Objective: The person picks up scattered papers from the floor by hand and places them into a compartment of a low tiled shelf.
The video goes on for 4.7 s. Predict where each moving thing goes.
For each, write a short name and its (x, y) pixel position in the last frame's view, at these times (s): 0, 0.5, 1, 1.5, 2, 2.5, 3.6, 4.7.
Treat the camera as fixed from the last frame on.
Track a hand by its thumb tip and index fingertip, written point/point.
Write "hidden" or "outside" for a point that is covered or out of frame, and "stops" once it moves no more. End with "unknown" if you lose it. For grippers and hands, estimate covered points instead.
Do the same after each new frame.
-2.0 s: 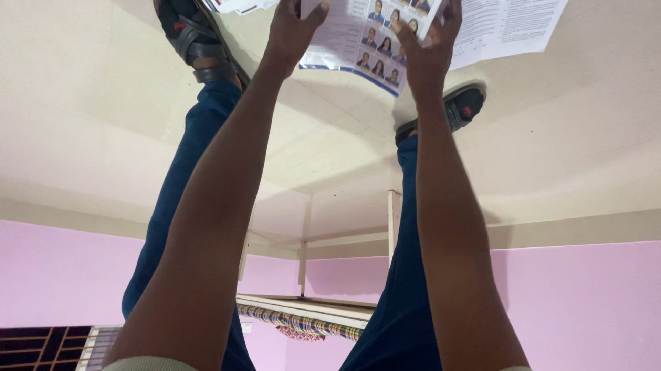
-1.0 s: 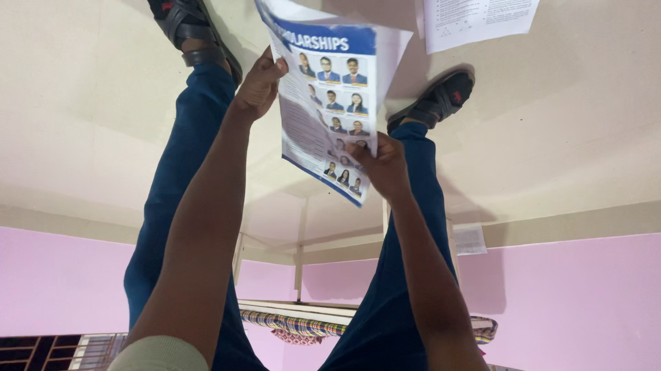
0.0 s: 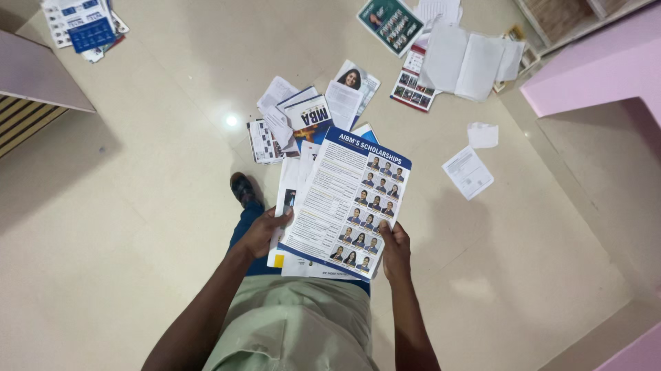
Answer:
stack of brochures and papers: (341, 204) (340, 206) (326, 207) (301, 217) (294, 217) (294, 211) (300, 202) (293, 209)
left hand: (290, 210)/(300, 210) (285, 204)/(297, 193) (257, 204)/(277, 199) (258, 233)/(263, 220) (241, 224)/(253, 215) (253, 233)/(256, 220) (248, 231)/(249, 216) (221, 219)/(232, 224)
right hand: (384, 223)/(377, 218) (399, 235)/(405, 214) (376, 244)/(399, 215) (358, 235)/(367, 213) (357, 237)/(365, 216) (345, 234)/(357, 212) (345, 218)/(350, 203) (359, 235)/(358, 210)

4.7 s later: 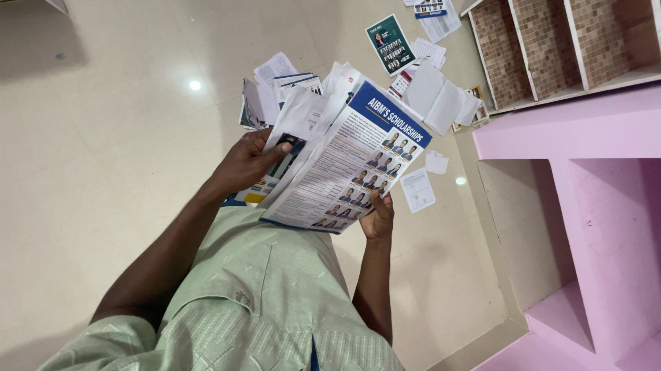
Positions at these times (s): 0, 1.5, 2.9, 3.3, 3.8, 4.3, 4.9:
stack of brochures and papers: (336, 157) (335, 165) (335, 176) (333, 167) (310, 163) (309, 161) (351, 151)
left hand: (292, 145)/(290, 154) (337, 170)/(344, 148) (289, 142)/(308, 143) (308, 153)/(306, 150) (291, 162)/(292, 144) (290, 148)/(285, 143) (327, 150)/(328, 146)
right hand: (375, 192)/(375, 174) (372, 180)/(373, 171) (369, 185)/(373, 172) (371, 176)/(370, 166) (349, 170)/(347, 161) (343, 168)/(344, 163) (372, 182)/(373, 173)

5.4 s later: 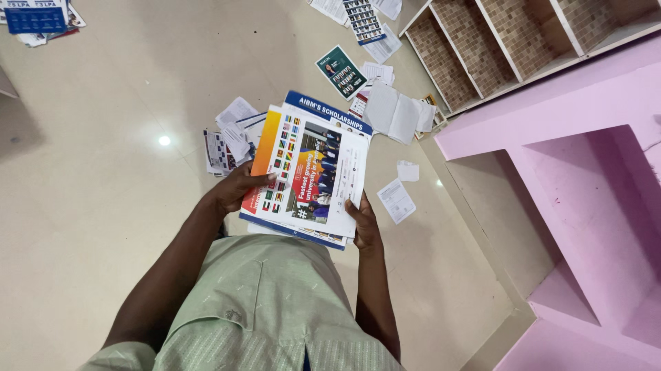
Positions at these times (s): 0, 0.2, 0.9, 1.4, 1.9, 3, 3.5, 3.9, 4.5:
stack of brochures and papers: (308, 172) (296, 181) (277, 238) (342, 238) (382, 234) (485, 106) (503, 48) (487, 23) outside
left hand: (274, 178)/(279, 169) (270, 190)/(273, 180) (260, 210)/(271, 190) (324, 222)/(325, 217) (370, 219)/(370, 210) (473, 81)/(469, 79) (497, 20)/(489, 23) outside outside
right hand: (346, 202)/(346, 183) (323, 201)/(329, 186) (300, 260)/(303, 252) (363, 265)/(363, 254) (396, 263)/(393, 258) (510, 127)/(502, 127) (522, 69)/(514, 66) (504, 41)/(496, 43) outside

